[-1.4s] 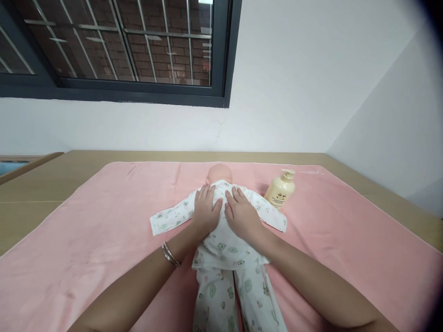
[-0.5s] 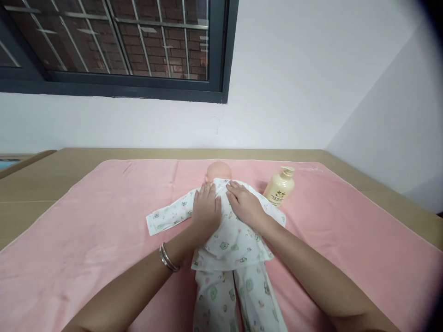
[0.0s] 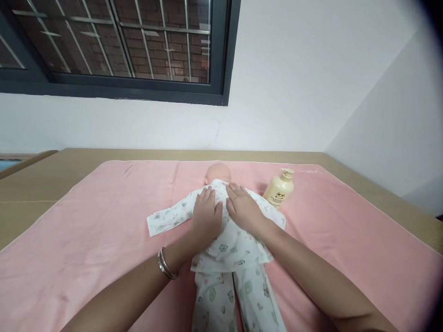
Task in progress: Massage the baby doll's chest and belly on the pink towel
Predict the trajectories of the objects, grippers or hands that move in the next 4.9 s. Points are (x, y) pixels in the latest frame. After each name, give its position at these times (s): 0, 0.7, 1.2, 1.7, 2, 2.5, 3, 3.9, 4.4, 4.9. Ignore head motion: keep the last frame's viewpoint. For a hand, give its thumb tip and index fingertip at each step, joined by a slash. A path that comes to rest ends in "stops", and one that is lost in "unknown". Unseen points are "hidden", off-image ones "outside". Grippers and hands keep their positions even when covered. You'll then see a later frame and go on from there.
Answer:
left hand: (218, 202)/(215, 190) (217, 199)/(213, 187) (216, 197)/(213, 185) (222, 206)/(221, 192) (223, 204)/(221, 190) (221, 198)/(221, 186) (220, 203)/(218, 189) (219, 206)/(219, 191) (215, 206)/(205, 186) (214, 204)/(212, 190)
right hand: (228, 200)/(225, 187) (229, 196)/(229, 183) (229, 199)/(227, 186) (226, 192)/(227, 182) (229, 195)/(225, 182) (226, 196)/(223, 187) (228, 194)/(228, 184) (232, 191)/(232, 177) (221, 205)/(217, 189) (220, 209)/(213, 197)

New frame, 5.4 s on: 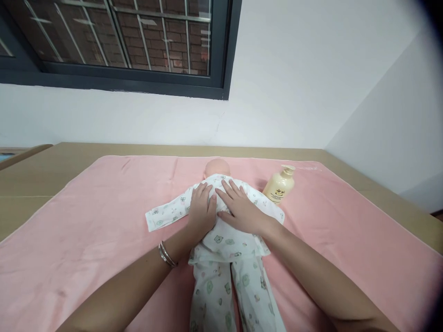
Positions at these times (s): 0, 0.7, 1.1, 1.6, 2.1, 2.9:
left hand: (213, 195)/(214, 187) (214, 193)/(215, 185) (212, 192)/(213, 179) (228, 207)/(227, 193) (226, 208)/(225, 205) (246, 238)/(234, 250)
right hand: (220, 213)/(215, 190) (231, 254)/(229, 248) (262, 248)/(257, 265) (232, 256)/(235, 257) (233, 266)/(234, 259) (297, 188)/(286, 175)

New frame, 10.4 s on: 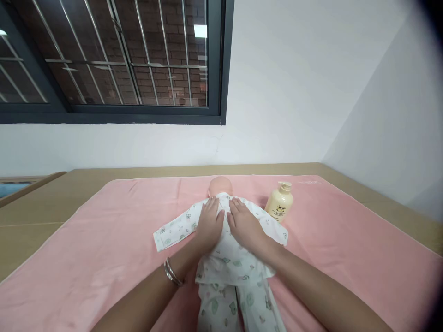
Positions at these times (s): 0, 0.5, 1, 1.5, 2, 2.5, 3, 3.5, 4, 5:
left hand: (220, 209)/(219, 199) (219, 211)/(219, 199) (221, 216)/(223, 206) (217, 204)/(215, 196) (226, 222)/(230, 210) (217, 205)/(217, 196) (218, 210)/(217, 200) (218, 211)/(218, 200) (218, 211)/(218, 200) (218, 208)/(215, 197)
right hand: (228, 213)/(229, 201) (226, 211)/(225, 197) (226, 211)/(226, 197) (223, 230)/(218, 213) (231, 206)/(230, 195) (226, 220)/(220, 207) (227, 213)/(225, 199) unknown

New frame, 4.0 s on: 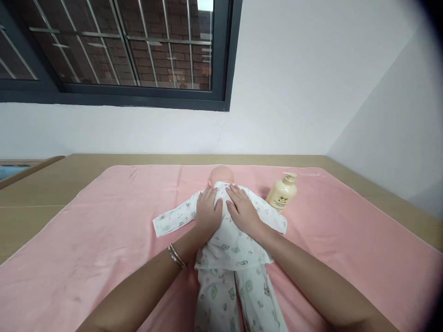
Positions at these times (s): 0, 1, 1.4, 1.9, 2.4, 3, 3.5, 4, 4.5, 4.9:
left hand: (219, 199)/(218, 188) (219, 196)/(215, 186) (219, 198)/(216, 188) (220, 203)/(219, 190) (222, 211)/(227, 199) (220, 205)/(219, 192) (217, 205)/(213, 191) (217, 205)/(213, 191) (218, 204)/(217, 191) (245, 204)/(242, 187)
right hand: (228, 201)/(225, 188) (226, 212)/(225, 197) (227, 200)/(226, 187) (227, 200)/(228, 185) (229, 196)/(230, 184) (228, 206)/(227, 194) (226, 204)/(224, 189) (224, 207)/(221, 192) (224, 214)/(221, 197) (288, 193)/(274, 176)

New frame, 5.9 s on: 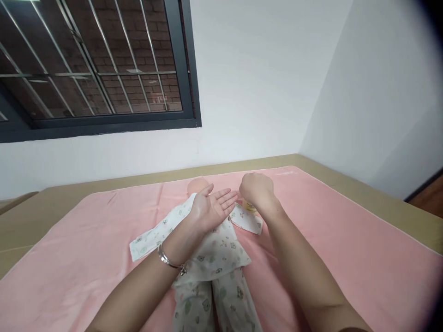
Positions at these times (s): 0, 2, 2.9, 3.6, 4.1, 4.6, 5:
right hand: (246, 185)/(246, 186) (168, 264)/(165, 207) (178, 237)/(172, 199) (166, 267)/(151, 247) (192, 218)/(185, 206) (192, 226)/(181, 216) (195, 226)/(191, 210)

